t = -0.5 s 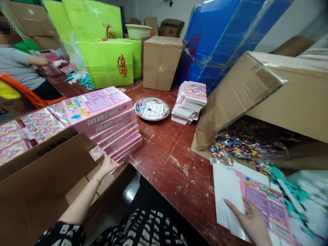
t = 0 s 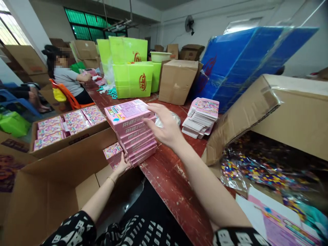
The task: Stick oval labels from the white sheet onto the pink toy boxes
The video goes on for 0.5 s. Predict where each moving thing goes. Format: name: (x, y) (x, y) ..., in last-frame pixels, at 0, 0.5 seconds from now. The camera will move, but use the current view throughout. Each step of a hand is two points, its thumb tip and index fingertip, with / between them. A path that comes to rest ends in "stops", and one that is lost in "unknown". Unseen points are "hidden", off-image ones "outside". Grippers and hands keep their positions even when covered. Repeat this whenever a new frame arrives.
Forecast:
stack of pink toy boxes: (133, 133) (157, 140)
right hand: (144, 121)/(145, 111) (176, 137)/(172, 135)

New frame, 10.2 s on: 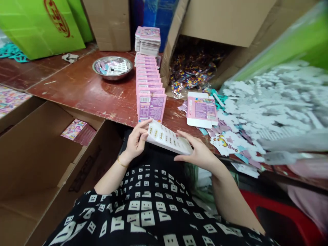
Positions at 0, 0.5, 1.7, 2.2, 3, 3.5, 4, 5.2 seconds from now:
white label sheet: (168, 138) (190, 141) (178, 131) (185, 132) (166, 123) (161, 122) (163, 124) (158, 121)
left hand: (146, 134)/(147, 137) (158, 137)/(153, 123) unknown
right hand: (175, 158)/(177, 131) (212, 149)/(226, 146) (216, 146)/(220, 149) (188, 142)/(191, 139) (188, 146)/(188, 146) (186, 144)/(184, 144) (189, 148)/(191, 144) (183, 138)/(192, 125)

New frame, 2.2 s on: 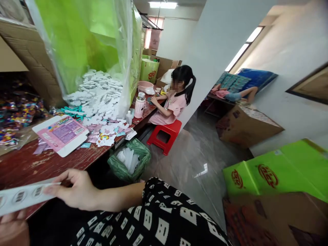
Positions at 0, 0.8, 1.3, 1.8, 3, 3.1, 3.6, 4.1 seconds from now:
white label sheet: (23, 197) outside outside outside outside outside outside hidden
right hand: (35, 203)/(54, 184) (39, 206)/(54, 195) (42, 202)/(51, 197) (46, 203)/(42, 199) (26, 205)/(35, 175) (28, 204)/(32, 175) outside outside

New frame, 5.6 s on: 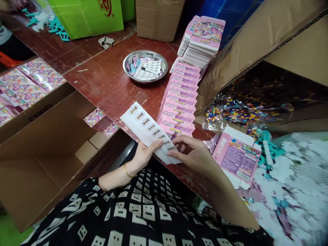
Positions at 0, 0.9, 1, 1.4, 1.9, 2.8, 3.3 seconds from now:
white label sheet: (151, 133) (147, 127) (148, 127) (146, 126) (143, 125) (147, 126) (155, 127)
left hand: (161, 140)/(160, 136) (158, 127)/(153, 121) (159, 127)/(153, 121) (150, 122)/(144, 116) (146, 120)/(140, 114) (150, 122)/(145, 116) (157, 122)/(153, 117)
right hand: (168, 147)/(172, 146) (172, 137)/(185, 117) (172, 137)/(181, 122) (192, 107)/(206, 93) (180, 103)/(183, 90) (185, 94)/(190, 86) (171, 132)/(170, 137)

